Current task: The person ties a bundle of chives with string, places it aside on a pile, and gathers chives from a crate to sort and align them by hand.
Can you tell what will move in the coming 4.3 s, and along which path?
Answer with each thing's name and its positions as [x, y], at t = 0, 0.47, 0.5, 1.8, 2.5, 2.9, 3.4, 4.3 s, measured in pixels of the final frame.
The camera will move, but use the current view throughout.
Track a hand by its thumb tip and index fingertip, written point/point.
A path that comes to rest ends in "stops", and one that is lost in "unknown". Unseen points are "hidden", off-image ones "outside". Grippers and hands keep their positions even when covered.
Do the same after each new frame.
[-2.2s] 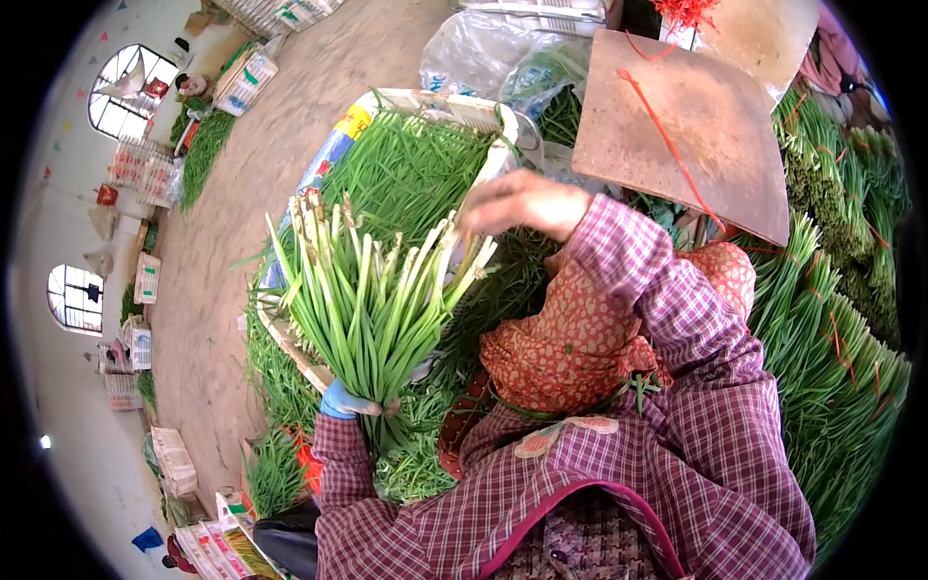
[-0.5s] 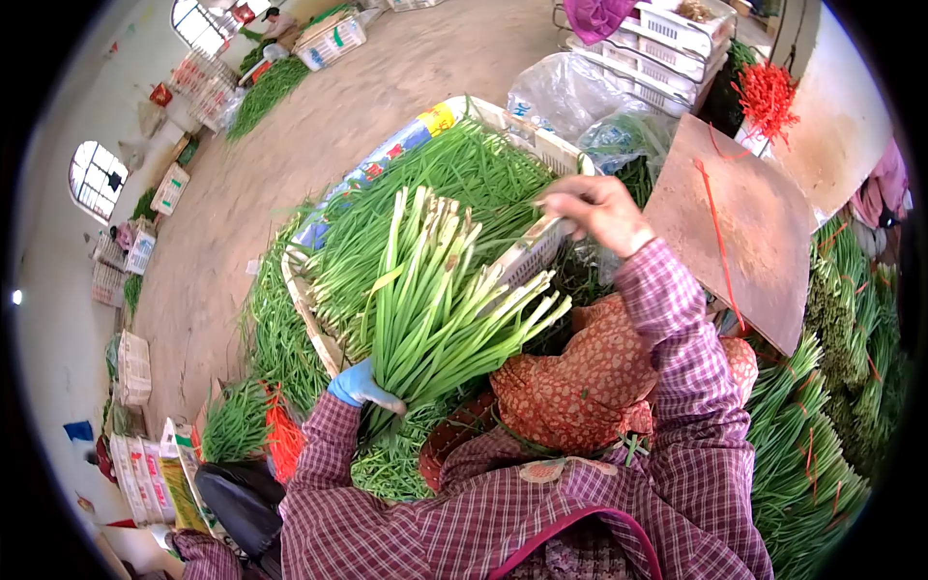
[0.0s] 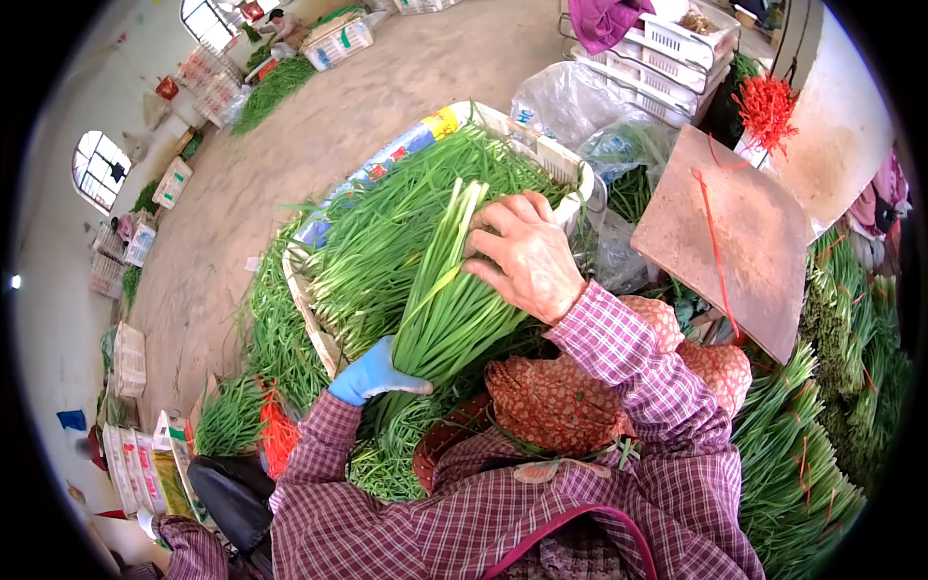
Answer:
bunch of chives: [450, 304] [404, 289] [402, 285] [407, 279] [421, 290] [424, 296] [430, 296] [442, 310]
left hand: [431, 391]/[435, 335] [363, 335]/[370, 276] [359, 334]/[366, 274] [335, 318]/[366, 266] [346, 321]/[389, 274] [349, 322]/[394, 281] [355, 316]/[402, 283] [367, 309]/[417, 285]
right hand: [474, 267]/[477, 246] [614, 195]/[608, 198] [605, 214]/[602, 212] [509, 251]/[534, 242] [504, 225]/[519, 203] [566, 194]/[577, 190] [542, 196]/[545, 200] [489, 206]/[491, 200]

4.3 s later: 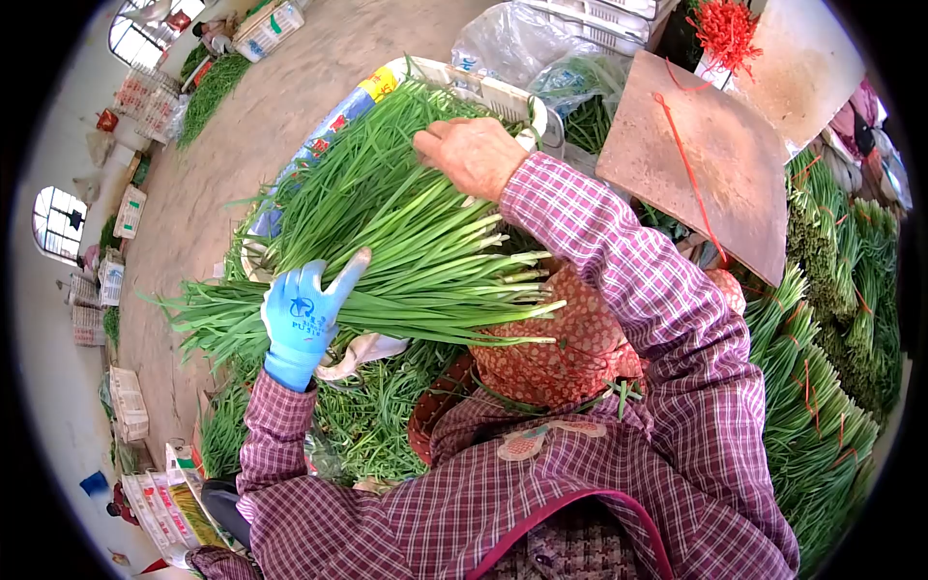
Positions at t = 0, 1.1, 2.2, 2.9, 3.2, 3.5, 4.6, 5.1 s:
bunch of chives: [399, 275] [388, 267] [364, 258] [386, 258] [393, 262] [370, 255] [349, 226] [369, 218]
left hand: [321, 290]/[366, 254] [304, 289]/[349, 248] [287, 305]/[304, 253] [305, 291]/[334, 245] [314, 290]/[338, 245] [296, 296]/[310, 250] [272, 286]/[297, 218] [305, 271]/[309, 211]
right hand: [431, 154]/[433, 148] [433, 224]/[429, 213] [594, 169]/[604, 162] [478, 239]/[466, 219] [473, 227]/[470, 217] [575, 181]/[575, 178] [544, 207]/[548, 191] [503, 220]/[502, 205]

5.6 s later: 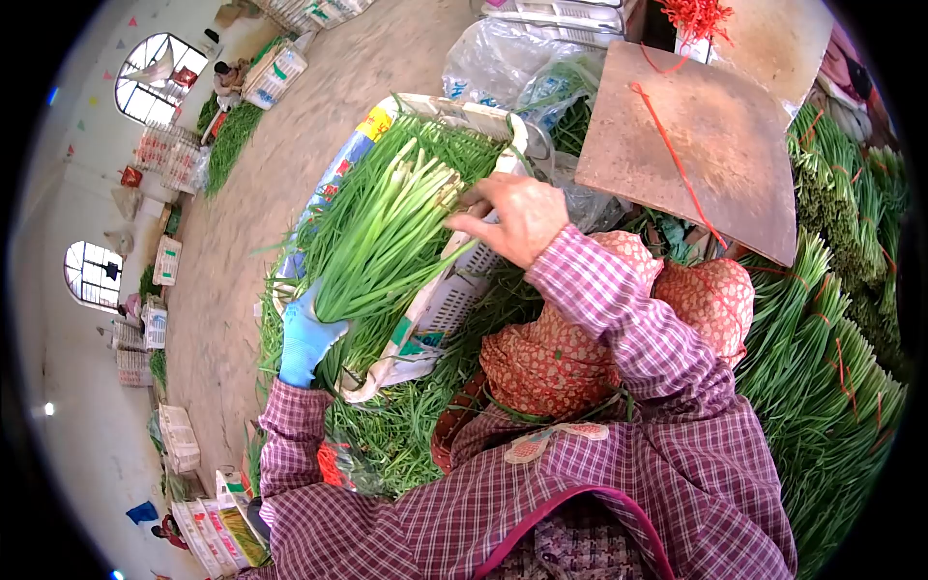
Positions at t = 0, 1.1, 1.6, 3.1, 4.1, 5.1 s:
bunch of chives: [374, 254] [375, 257] [370, 261] [359, 279] [339, 269] [479, 292]
left hand: [347, 323]/[331, 278] [362, 326]/[344, 285] [366, 342]/[356, 305] [371, 353]/[387, 331] [371, 323]/[380, 301] [361, 276]/[429, 201]
right hand: [458, 215]/[480, 208] [426, 203]/[450, 193] [487, 170]/[490, 159] [433, 203]/[441, 171] [449, 237]/[477, 174] [514, 364]/[493, 308]

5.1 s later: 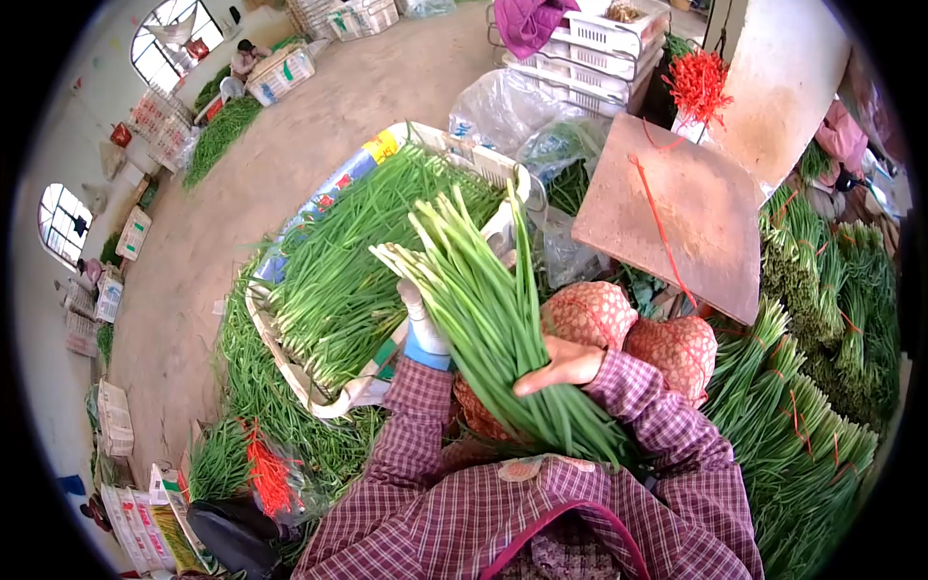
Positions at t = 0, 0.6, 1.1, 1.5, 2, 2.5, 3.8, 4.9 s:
bunch of chives: [493, 322] [505, 324] [512, 327] [516, 335] [521, 338] [521, 338] [523, 341] [512, 339]
left hand: [390, 289]/[456, 231] [436, 297]/[472, 252] [458, 292]/[478, 255] [483, 290]/[478, 268] [482, 297]/[475, 265] [471, 297]/[471, 278] [474, 287]/[473, 266] [483, 274]/[492, 244]
right hand: [518, 390]/[494, 340] [535, 278]/[507, 234] [465, 253]/[461, 239] [477, 248]/[481, 227] [474, 271]/[472, 238] [484, 266]/[477, 242] [491, 269]/[489, 246] [458, 240]/[483, 159]

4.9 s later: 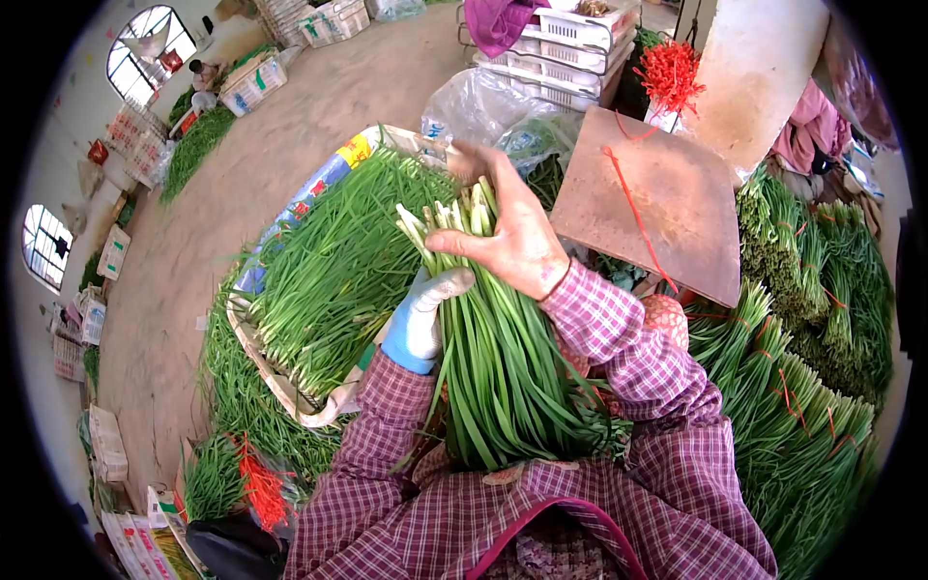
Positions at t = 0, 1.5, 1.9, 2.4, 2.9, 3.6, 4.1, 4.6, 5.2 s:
bunch of chives: [493, 333] [414, 249] [334, 226] [337, 220] [285, 187] [389, 316] [402, 324] [399, 319] hidden
left hand: [460, 270]/[468, 241] [320, 84]/[345, 79] [215, 102]/[227, 85] [241, 96]/[264, 85] [246, 51]/[233, 35] [522, 328]/[533, 316] [537, 349]/[541, 341] [540, 340]/[544, 330] unknown
right hand: [433, 236]/[454, 156] [402, 240]/[423, 117] [471, 247]/[472, 182] [378, 231]/[389, 210] [502, 173]/[509, 172] [554, 273]/[552, 258] [488, 300]/[485, 290] [496, 271]/[491, 261] [553, 315]/[540, 310]

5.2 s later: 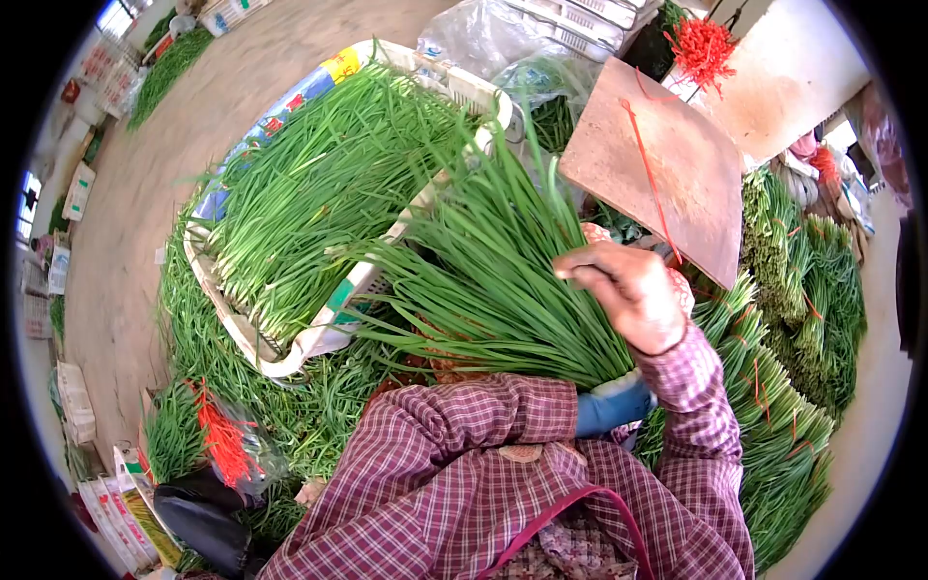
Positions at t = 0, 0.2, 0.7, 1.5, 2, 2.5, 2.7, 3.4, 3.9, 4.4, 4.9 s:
right hand: [583, 272]/[569, 264] [535, 258]/[519, 250] [512, 307]/[493, 299] [479, 296]/[488, 276] [462, 283]/[468, 268] [472, 283]/[470, 264] [475, 281]/[471, 264] [479, 220]/[478, 220] [499, 300]/[489, 286] [497, 322]/[477, 311] [496, 306]/[491, 282]

